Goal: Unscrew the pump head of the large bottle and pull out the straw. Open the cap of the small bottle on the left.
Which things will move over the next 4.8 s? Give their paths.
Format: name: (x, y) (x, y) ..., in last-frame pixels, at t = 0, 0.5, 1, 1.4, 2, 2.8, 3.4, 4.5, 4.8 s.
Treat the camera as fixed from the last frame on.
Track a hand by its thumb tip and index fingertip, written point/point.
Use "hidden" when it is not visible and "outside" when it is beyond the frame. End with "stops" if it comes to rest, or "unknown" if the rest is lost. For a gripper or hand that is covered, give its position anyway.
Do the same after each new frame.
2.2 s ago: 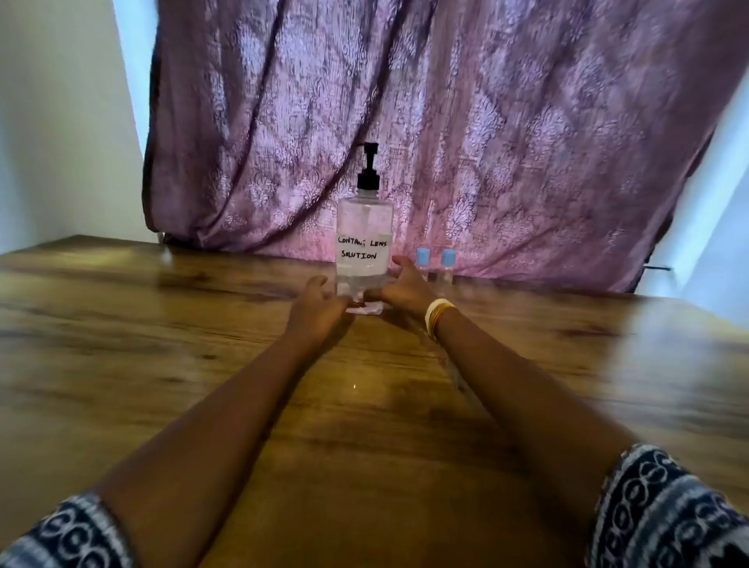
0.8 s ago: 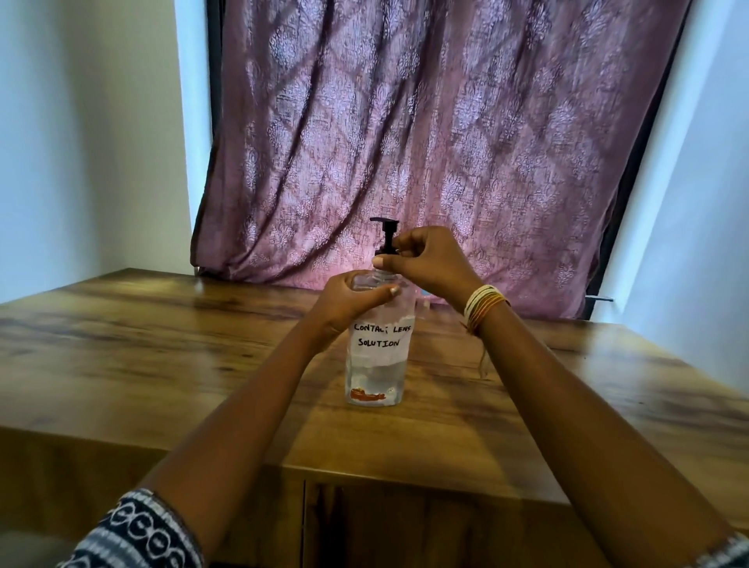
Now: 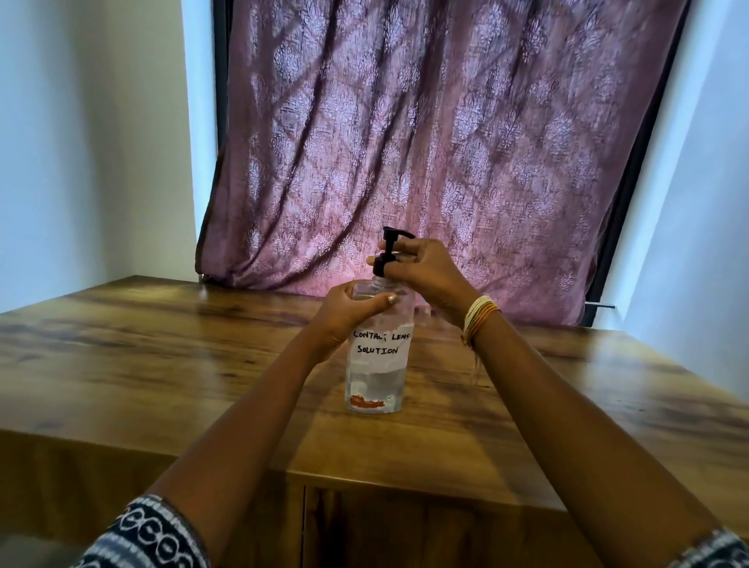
large clear labelled bottle: (379, 347) (379, 347) (378, 347) (377, 346) (378, 347) (377, 347) (379, 346) (532, 347) (531, 348)
black pump head with straw: (387, 255) (388, 254) (388, 254) (389, 253) (387, 251) (526, 115) (494, 313) (604, 406) (599, 407)
left hand: (394, 301)/(394, 294) (396, 301)/(396, 295) (396, 301)/(394, 295) (395, 301)/(392, 297) (395, 301)/(393, 297) (394, 301)/(390, 297) (383, 403)/(368, 354) (535, 398)/(506, 358) (515, 403)/(487, 355)
right hand: (369, 274)/(383, 253) (367, 269)/(384, 241) (377, 266)/(390, 240) (376, 272)/(390, 240) (373, 272)/(389, 242) (519, 113)/(517, 111) (491, 309)/(505, 303) (599, 391)/(613, 405) (650, 375)/(634, 395)

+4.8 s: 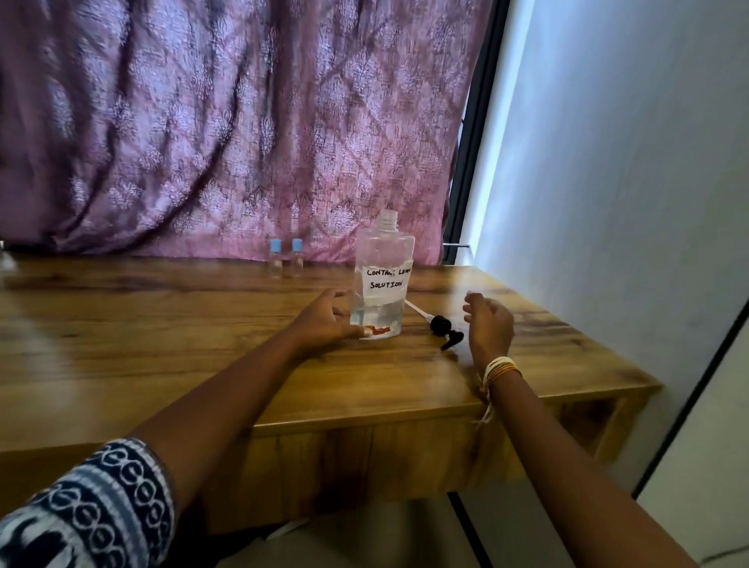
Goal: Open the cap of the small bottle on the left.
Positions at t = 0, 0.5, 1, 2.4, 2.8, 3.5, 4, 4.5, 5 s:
small clear bottle: (275, 262) (275, 262) (275, 262) (236, 300) (235, 302) (237, 312) (239, 316) stops
small clear bottle: (296, 262) (296, 262) (296, 254) (269, 289) (270, 292) hidden hidden hidden hidden
small light blue cap: (275, 246) (275, 246) (275, 246) (234, 279) (232, 281) stops
small light blue cap: (297, 245) (297, 245) (296, 243) (271, 272) stops
left hand: (369, 332)/(348, 293) (239, 318)/(231, 315) (235, 314)/(231, 303) (229, 301)/(229, 284) (234, 314)/(233, 296) (233, 318)/(235, 304) (236, 323)/(237, 318) (240, 325)/(237, 310) (234, 325)/(242, 313)
right hand: (470, 292)/(461, 310) (286, 281)/(285, 283) (264, 259)/(301, 247) (243, 309)/(258, 286) (261, 313)/(274, 298) (216, 294)/(231, 289) (221, 293)/(222, 283) (223, 297)/(223, 278) (227, 295)/(222, 269)

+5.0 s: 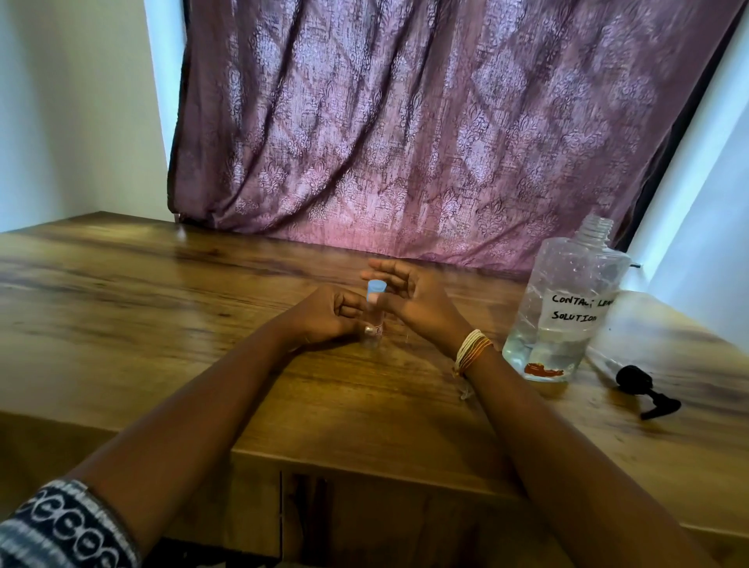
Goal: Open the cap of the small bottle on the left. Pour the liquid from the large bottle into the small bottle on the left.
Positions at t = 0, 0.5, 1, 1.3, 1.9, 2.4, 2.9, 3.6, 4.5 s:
large clear labelled bottle: (566, 306) (566, 306) (566, 306) (566, 306) (566, 306) (562, 307) (526, 302) (515, 307) (515, 296)
small clear bottle: (373, 319) (375, 318) (376, 314) (376, 312) (391, 314) (426, 322) (426, 328) (427, 334) (427, 335)
small light blue cap: (377, 288) (376, 287) (446, 292) (441, 311) (451, 320) stops
left hand: (372, 333)/(382, 320) (372, 334)/(383, 319) (375, 336)/(382, 320) (372, 334)/(384, 315) (399, 340)/(409, 324) (443, 356)/(440, 324) (434, 318)/(439, 311) (440, 321)/(448, 311) (437, 322)/(446, 316)
right hand: (372, 300)/(369, 268) (376, 297)/(373, 270) (439, 296)/(444, 292) (437, 316)/(446, 299) (476, 346)/(479, 334) (567, 274)/(610, 250) (492, 285)/(525, 243) (465, 317)/(477, 275) (467, 308)/(472, 270)

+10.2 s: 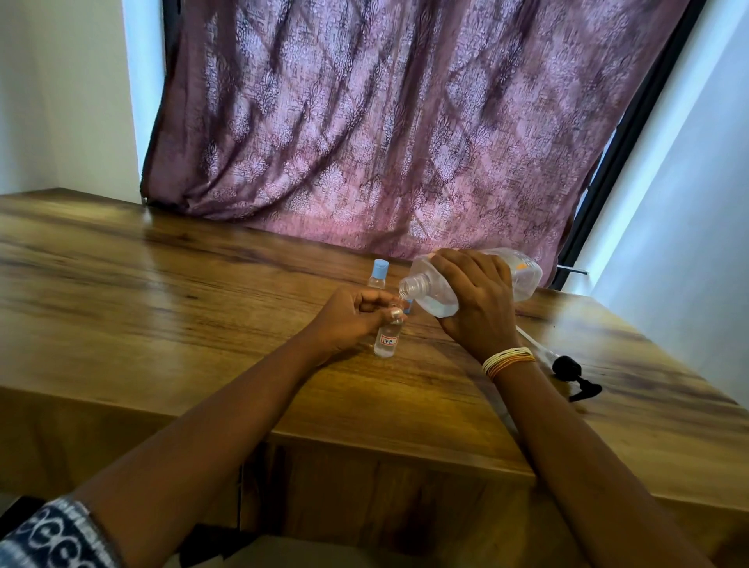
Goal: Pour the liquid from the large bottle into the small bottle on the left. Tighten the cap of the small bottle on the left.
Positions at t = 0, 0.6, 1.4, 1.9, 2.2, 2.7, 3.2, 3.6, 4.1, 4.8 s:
large clear labelled bottle: (472, 281) (471, 281) (479, 286) (489, 281) stops
small light blue cap: (408, 308) (408, 308) (408, 308) (408, 308) (408, 308) (411, 303) (395, 300) stops
left hand: (395, 315)/(402, 306) (396, 315)/(405, 306) (398, 316)/(406, 306) (398, 324)/(404, 305) (401, 337)/(402, 312) (397, 319)/(400, 309) (396, 326)/(397, 313) stops
right hand: (431, 293)/(433, 257) (431, 292)/(433, 258) (453, 267)/(491, 237) (476, 244)/(515, 237) (456, 269)/(459, 259) (403, 308)/(399, 297) (396, 302)/(395, 290) (373, 309)/(387, 280) (392, 310)/(392, 273) (393, 305)/(391, 281)

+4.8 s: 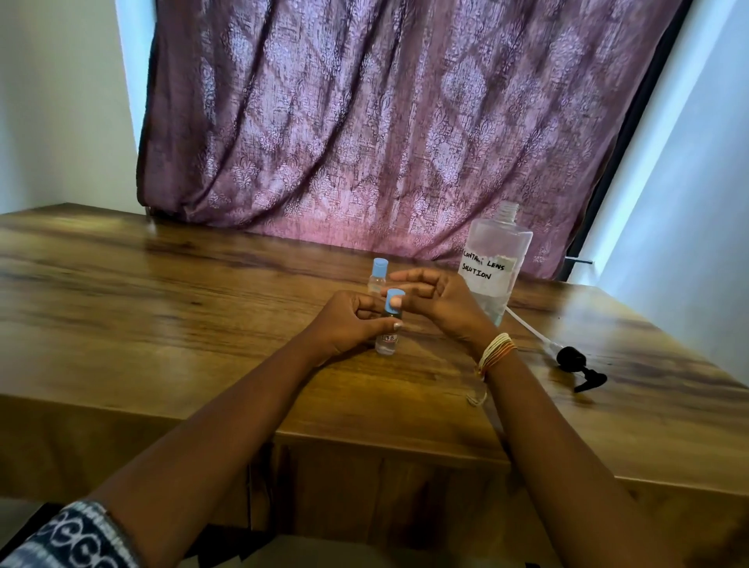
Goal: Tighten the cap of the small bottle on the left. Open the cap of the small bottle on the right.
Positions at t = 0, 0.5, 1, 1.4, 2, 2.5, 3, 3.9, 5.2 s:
small clear bottle: (387, 333) (388, 332) (388, 331) (406, 291) (404, 279) stops
small clear bottle: (376, 286) (376, 286) (376, 286) (376, 286) (375, 287) (378, 308) (377, 310) (375, 312) (386, 311)
small light blue cap: (394, 301) (393, 302) (394, 299) (410, 266) (408, 258) stops
small light blue cap: (379, 268) (379, 268) (379, 268) (379, 268) (379, 267) (380, 284) (380, 284) (379, 283) (400, 308)
left hand: (397, 326)/(398, 315) (396, 325)/(398, 313) (375, 343)/(376, 318) (368, 310)/(366, 306) (352, 305)/(357, 295) (382, 320)/(377, 290) (376, 323)/(379, 310) (378, 325)/(379, 307) (389, 329)/(389, 312)
right hand: (392, 303)/(391, 279) (392, 300)/(385, 284) (381, 341)/(376, 310) (397, 300)/(404, 286) (374, 285)/(392, 269) (365, 310)/(383, 300) (377, 289)/(374, 279) (372, 297)/(373, 267) (455, 264)/(467, 262)

